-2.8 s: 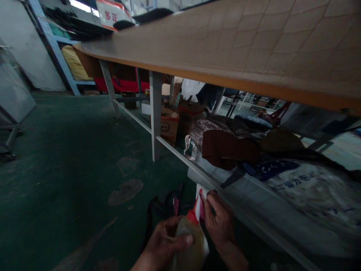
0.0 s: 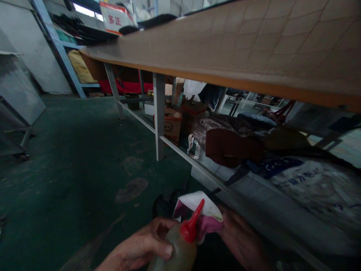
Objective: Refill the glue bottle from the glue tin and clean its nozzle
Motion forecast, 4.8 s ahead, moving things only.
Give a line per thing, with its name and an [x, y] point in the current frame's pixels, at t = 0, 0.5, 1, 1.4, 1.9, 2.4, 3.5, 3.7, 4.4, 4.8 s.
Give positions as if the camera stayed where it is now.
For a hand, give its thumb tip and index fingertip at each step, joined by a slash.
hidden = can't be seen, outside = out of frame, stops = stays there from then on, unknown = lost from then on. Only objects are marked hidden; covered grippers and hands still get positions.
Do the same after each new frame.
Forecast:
glue squeeze bottle with red nozzle: [179, 248] [179, 247] [183, 257] [192, 251] [190, 242] [184, 241] [174, 211] [176, 213] [184, 221] [180, 226]
pink and white cloth strip with dark end: [206, 215] [203, 211] [208, 226] [213, 221] [210, 213] [207, 215] [202, 201] [201, 203] [211, 216] [212, 199]
left hand: [171, 255]/[188, 236] [173, 255]/[188, 235] outside/[194, 250] [186, 264]/[201, 242] [191, 249]/[202, 231] [191, 250]/[199, 226] [176, 217]/[174, 196] unknown
right hand: [220, 213]/[203, 203] [212, 210]/[200, 203] [208, 217]/[203, 226] [215, 206]/[212, 220] [212, 204]/[208, 220] [206, 208]/[199, 212] [208, 199]/[206, 191] [204, 201]/[202, 192] [223, 203]/[216, 195] [221, 198]/[221, 205]

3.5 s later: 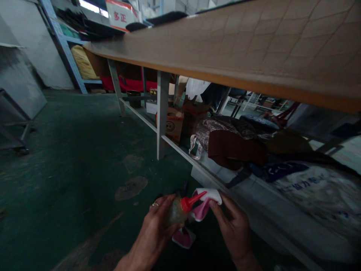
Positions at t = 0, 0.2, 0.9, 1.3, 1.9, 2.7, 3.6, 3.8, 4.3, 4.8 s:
glue squeeze bottle with red nozzle: [177, 212] [178, 213] [187, 222] [183, 227] [178, 211] [183, 225] [180, 209] [179, 209] [179, 220] [182, 233]
pink and white cloth strip with dark end: [205, 203] [205, 205] [215, 218] [215, 202] [194, 207] [205, 204] [198, 209] [197, 206] [207, 205] [203, 206]
right hand: [212, 201]/[210, 193] [208, 203]/[206, 194] [228, 206]/[221, 198] [225, 201]/[224, 208] [199, 203]/[194, 202] [211, 206]/[206, 200] [199, 212]/[197, 200] [200, 209]/[196, 201] [213, 203]/[208, 189] [206, 211]/[199, 202]

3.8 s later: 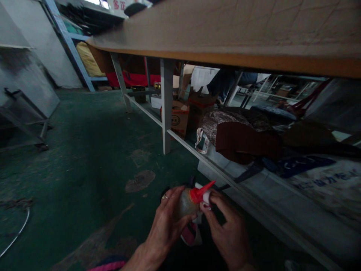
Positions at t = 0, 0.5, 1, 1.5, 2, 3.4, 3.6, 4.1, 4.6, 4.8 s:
glue squeeze bottle with red nozzle: [186, 204] [187, 214] [190, 228] [201, 243] [206, 251] [186, 218] [186, 213] [184, 206] [183, 213] [190, 228]
pink and white cloth strip with dark end: [205, 202] [215, 200] [211, 202] [223, 217] [234, 224] [211, 210] [205, 213] [198, 215] [217, 204] [210, 217]
left hand: [195, 214]/[187, 189] [193, 219]/[191, 195] [199, 238]/[205, 212] [205, 256]/[215, 225] [206, 264]/[217, 236] [189, 220]/[188, 191] [191, 217]/[187, 190] [192, 214]/[183, 189] [182, 207]/[190, 192] [193, 227]/[202, 205]
right hand: [208, 204]/[204, 196] [222, 199]/[217, 184] [215, 207]/[208, 197] [227, 206]/[219, 193] [239, 206]/[227, 194] [220, 202]/[213, 195] [213, 207]/[209, 192] [200, 204]/[196, 200] [228, 192]/[222, 188] [212, 204]/[206, 191]

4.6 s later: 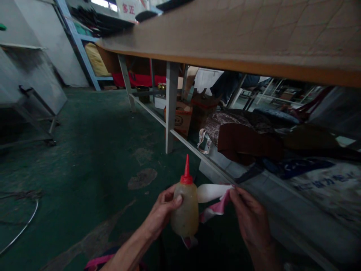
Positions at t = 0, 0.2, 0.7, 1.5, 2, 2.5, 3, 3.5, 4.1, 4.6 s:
glue squeeze bottle with red nozzle: [186, 205] [193, 219] [192, 222] [185, 212] [189, 214] [192, 208] [184, 222] [185, 218] [185, 220] [191, 223]
pink and white cloth strip with dark end: [217, 199] [211, 210] [215, 222] [210, 208] [206, 209] [209, 210] [204, 220] [204, 223] [204, 223] [212, 228]
left hand: [185, 200]/[192, 188] [195, 218]/[204, 199] [201, 233]/[205, 199] [182, 209]/[192, 192] [181, 201]/[194, 191] [202, 223]/[197, 191] [195, 235]/[200, 201] [196, 235]/[198, 201] [193, 236]/[198, 200] [196, 228]/[199, 202]
right hand: [228, 188]/[223, 184] [213, 198]/[208, 186] [211, 209]/[201, 195] [219, 195]/[213, 190] [212, 210]/[204, 203] [208, 202]/[203, 188] [203, 207]/[198, 197] [205, 212]/[200, 204] [204, 207]/[198, 197] [216, 205]/[208, 200]

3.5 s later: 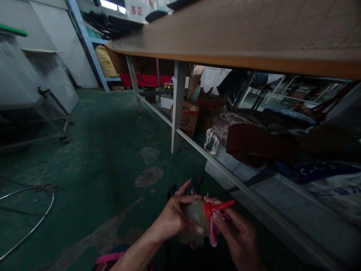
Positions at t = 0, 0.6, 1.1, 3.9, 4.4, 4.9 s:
glue squeeze bottle with red nozzle: [195, 219] [196, 221] [201, 225] hidden hidden hidden
pink and white cloth strip with dark end: [215, 226] [215, 226] [223, 231] hidden hidden hidden
left hand: [207, 238]/[207, 203] [205, 239]/[208, 202] [208, 231]/[209, 204] unknown
right hand: [216, 215]/[210, 206] [215, 210]/[208, 199] [227, 208]/[218, 203] unknown

